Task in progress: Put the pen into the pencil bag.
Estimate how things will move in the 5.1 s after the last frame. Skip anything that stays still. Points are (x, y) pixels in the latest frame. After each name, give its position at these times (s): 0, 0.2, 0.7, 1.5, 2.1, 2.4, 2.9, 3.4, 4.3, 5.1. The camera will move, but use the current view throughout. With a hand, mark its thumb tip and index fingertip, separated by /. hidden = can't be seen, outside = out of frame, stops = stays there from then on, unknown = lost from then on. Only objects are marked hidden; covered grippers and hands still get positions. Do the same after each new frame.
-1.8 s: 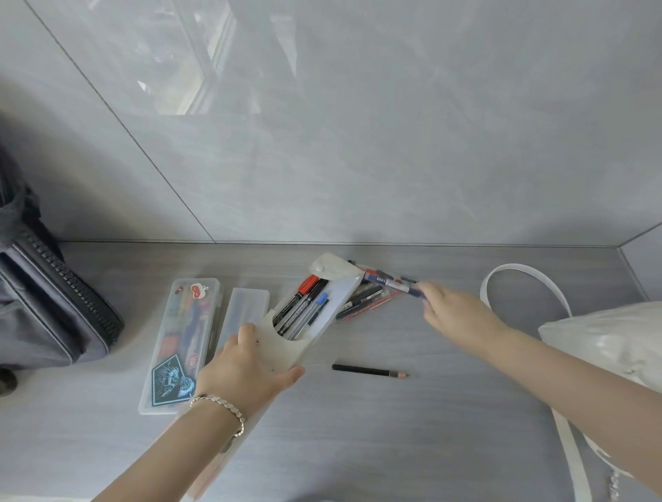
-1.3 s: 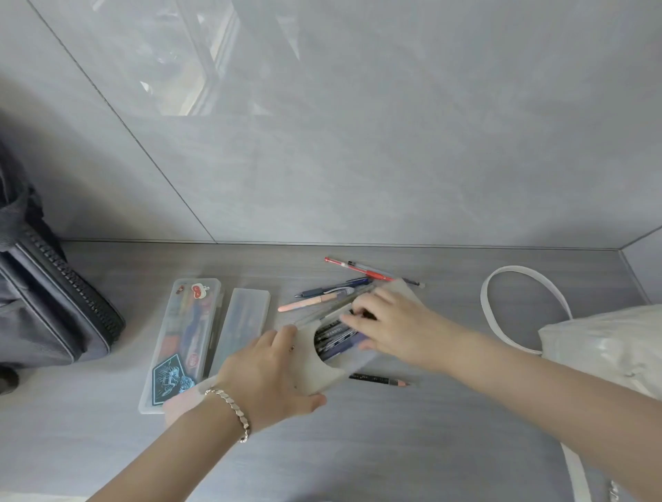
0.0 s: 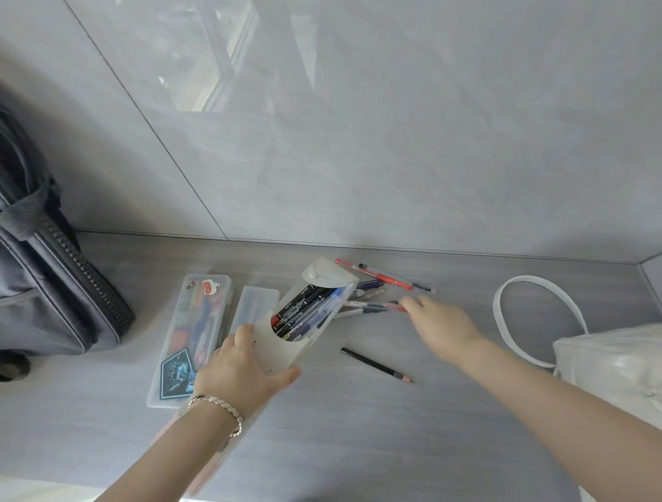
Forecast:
white pencil bag with plush toy print: (273, 357) (273, 354) (313, 369) (313, 361) (316, 361) (331, 370) (278, 383) (255, 376) (309, 408) (314, 404)
black marker pens: (302, 308) (304, 307) (315, 315) (334, 330) (353, 316) (378, 306) (292, 326) (266, 320) hidden hidden
thin clear red pen: (385, 305) (404, 282) hidden hidden hidden hidden hidden hidden hidden hidden
bunch of peach, blue and grey pens: (362, 296) (362, 296) (362, 296) (362, 296) (362, 296) (362, 296) (357, 293) (341, 298) (330, 362) (344, 331)
left hand: (300, 359)/(255, 326) (302, 356)/(256, 321) (350, 382)/(309, 310) (347, 369)/(298, 313) (346, 373)/(303, 310) (359, 399)/(322, 322) (264, 310)/(273, 342) (237, 306)/(244, 341) (309, 317)/(309, 347) (307, 318)/(307, 326)
right hand: (421, 319)/(406, 302) (424, 297)/(432, 286) (342, 349)/(332, 331) (363, 332)/(350, 331) (408, 288)/(397, 294) (454, 256)/(442, 270) (369, 281)/(370, 269) (384, 346)/(376, 321) (372, 321)/(358, 333) (394, 275)/(397, 265)

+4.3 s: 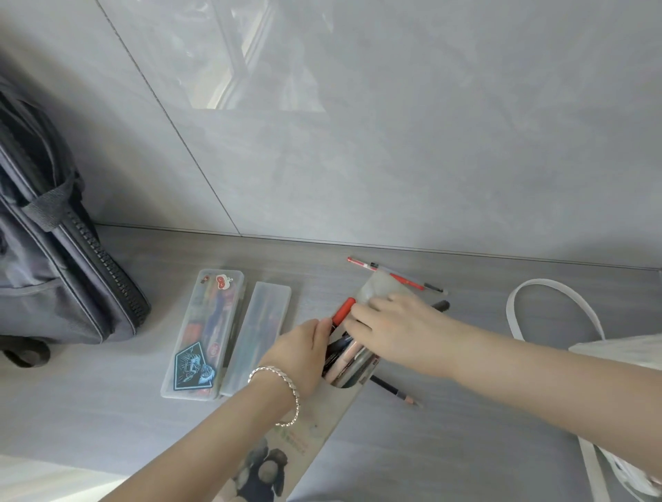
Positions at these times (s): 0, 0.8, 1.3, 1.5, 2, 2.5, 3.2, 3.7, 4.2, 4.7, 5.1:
white pencil bag with plush toy print: (321, 404) (325, 400) (333, 398) (324, 395) (296, 358) (289, 373) (330, 415) (333, 415) (321, 426) (339, 414) (334, 407)
bunch of peach, blue and grey pens: (346, 357) (363, 325) (363, 337) (346, 331) (316, 298) (312, 314) (357, 355) (363, 375) (350, 396) (367, 381) (366, 380)
red pen and clear pen pair: (395, 275) (395, 275) (395, 275) (395, 275) (398, 271) (414, 259) (387, 372) (367, 386) (357, 378) (376, 365) (387, 370)
left hand: (322, 314)/(321, 343) (320, 314)/(319, 322) (327, 310)/(335, 330) (316, 312)/(324, 325) (283, 282)/(291, 312) (280, 297)/(288, 325) (323, 325)/(324, 360) (330, 322)/(328, 364) (322, 333)/(309, 374) (328, 327)/(329, 360) (331, 313)/(323, 350)
right hand: (385, 320)/(370, 332) (408, 274)/(412, 264) (366, 300)/(368, 269) (381, 292)/(378, 268) (408, 283)/(407, 274) (420, 276)/(414, 295) (376, 336)/(394, 332) (368, 327)/(367, 296) (434, 300)/(422, 293) (432, 286)/(436, 297) (390, 319)/(395, 342)

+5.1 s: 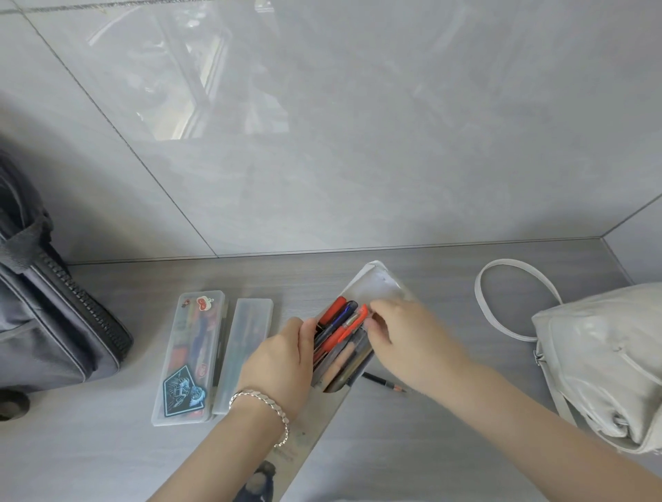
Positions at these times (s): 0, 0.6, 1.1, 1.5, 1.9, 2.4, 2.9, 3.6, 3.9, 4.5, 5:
white pencil bag with plush toy print: (321, 398) (328, 400) (323, 392) (326, 388) (337, 391) (362, 330) (363, 319) (345, 347) (348, 367) (337, 354) (334, 357)
bunch of peach, blue and grey pens: (339, 360) (351, 359) (342, 337) (346, 333) (364, 341) (407, 312) hidden hidden hidden hidden hidden
red pen and clear pen pair: (342, 333) (347, 330) (331, 314) (333, 315) (354, 317) (400, 295) (395, 286) hidden hidden hidden hidden
left hand: (308, 312)/(304, 348) (319, 313)/(320, 346) (306, 308)/(308, 347) (308, 305)/(311, 344) (339, 299)/(341, 332) (331, 393)/(300, 318) (328, 374)/(306, 303) (309, 396)/(309, 319) (303, 386)/(319, 324) (294, 339)/(312, 315) (283, 352)/(316, 327)
right hand: (362, 309)/(369, 329) (349, 305)/(347, 288) (369, 295)/(365, 281) (368, 286)/(399, 250) (358, 293)/(363, 288) (408, 276)/(410, 277) (405, 294)/(426, 270) (407, 320)/(389, 298) (395, 375)/(403, 356) (372, 357)/(378, 350) (380, 371)/(394, 333)

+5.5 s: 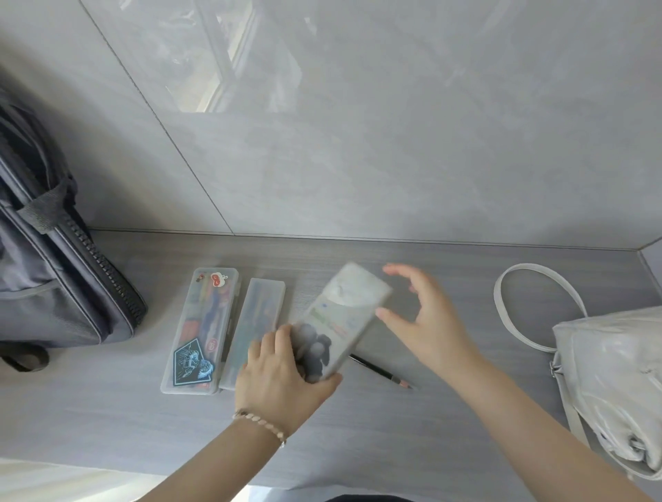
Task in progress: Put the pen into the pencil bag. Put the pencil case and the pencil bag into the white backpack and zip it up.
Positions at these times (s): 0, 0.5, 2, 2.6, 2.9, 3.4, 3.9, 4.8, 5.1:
white pencil bag with plush toy print: (331, 327) (303, 328) (297, 321) stops
plain frosted pencil case: (253, 329) (253, 329) (317, 295) (344, 284) (385, 293) (378, 303) (369, 295) (356, 312) (262, 303)
black pencil with pink tip: (380, 371) (380, 371) (400, 234) (405, 213) (453, 204) (464, 272) (417, 289) hidden hidden
left hand: (337, 374)/(294, 330) (298, 329)/(271, 315) (327, 299)/(297, 265) (360, 293)/(332, 279) (402, 323)/(364, 271) (385, 313)/(357, 291) (385, 303)/(354, 287) (372, 344)/(329, 302) (281, 323)/(239, 310)
right hand: (379, 308)/(380, 273) (383, 336)/(375, 328) (396, 264)/(401, 237) (381, 255)/(382, 273) (418, 251)/(370, 266) (448, 274)/(423, 302) (372, 309)/(394, 284) (365, 310)/(362, 315) (367, 319)/(363, 314)

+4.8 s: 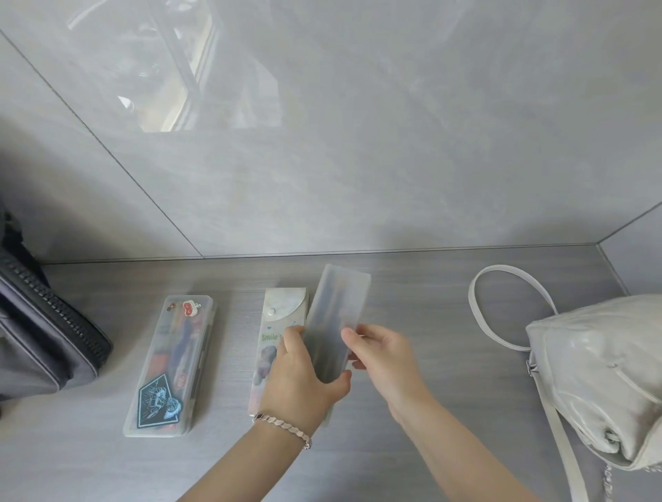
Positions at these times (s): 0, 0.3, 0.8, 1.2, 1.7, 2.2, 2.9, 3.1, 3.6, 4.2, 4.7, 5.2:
plain frosted pencil case: (333, 333) (236, 330) (232, 358) stops
white quilted backpack: (602, 373) (602, 373) (602, 373) (602, 373) (603, 365) (393, 326) (367, 344) (370, 348) (371, 348) (377, 355) (387, 367) (403, 382)
left hand: (351, 366)/(305, 324) (258, 349)/(212, 339) (314, 331)/(307, 315) (459, 363)/(442, 343) (468, 384)/(468, 385) (410, 315)/(390, 315) (351, 351)/(349, 365) (357, 352)/(356, 359) (361, 357)/(358, 370) (364, 352)/(362, 374) (363, 418)/(372, 350) (369, 376)/(380, 359)
right hand: (342, 330)/(339, 337) (345, 338)/(340, 334) (364, 355)/(360, 362) (600, 375)/(595, 361) (649, 399)/(633, 375) (400, 333)/(388, 315) (373, 362)/(376, 369) (384, 367)/(381, 370) (382, 372)/(375, 367) (384, 389)/(398, 365) (363, 402)/(401, 379) (383, 359)/(400, 358)

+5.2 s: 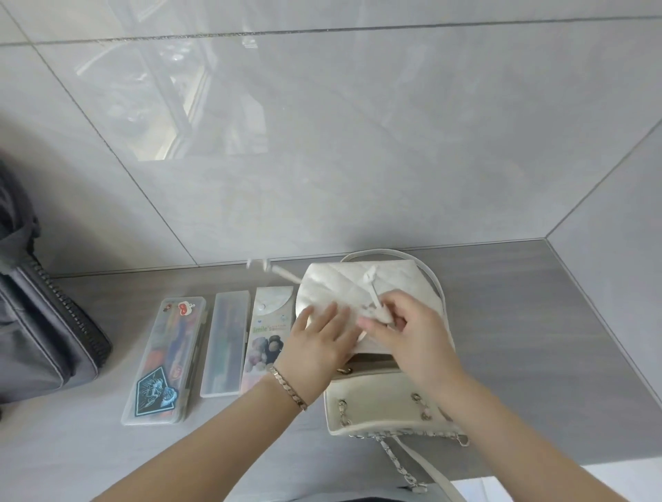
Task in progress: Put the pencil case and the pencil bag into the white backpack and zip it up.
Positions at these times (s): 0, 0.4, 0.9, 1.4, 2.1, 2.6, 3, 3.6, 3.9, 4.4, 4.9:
clear pencil case with stickers: (165, 359) (165, 359) (165, 359) (165, 359) (168, 350) (301, 262) (404, 284) (342, 345) (339, 345) (359, 339) (359, 339)
plain frosted pencil case: (225, 343) (225, 343) (225, 343) (225, 343) (225, 343) (225, 343) (225, 343) (225, 343) (225, 343) (229, 337) (305, 259)
white quilted backpack: (372, 336) (395, 350) (392, 348) (373, 343) (365, 347) (371, 341) (398, 352) (400, 355) (391, 353) (380, 348) (388, 346)
left hand: (347, 343)/(356, 326) (347, 350)/(358, 340) (375, 295)/(346, 307) (345, 262)/(324, 255) (191, 376)/(160, 349) (339, 282)/(309, 231) (362, 318)/(358, 311) (311, 331)/(349, 292) (315, 344)/(355, 305) (249, 356)/(211, 336) (326, 303)/(286, 246)
right hand: (356, 319)/(369, 316) (403, 221)/(412, 221) (366, 374)/(370, 352) (375, 410)/(385, 392) (350, 303)/(343, 298) (370, 237)/(341, 278) (405, 267)/(406, 255) (358, 346)/(349, 321) (330, 367)/(326, 327) (342, 313)/(335, 324) (359, 244)/(327, 302)

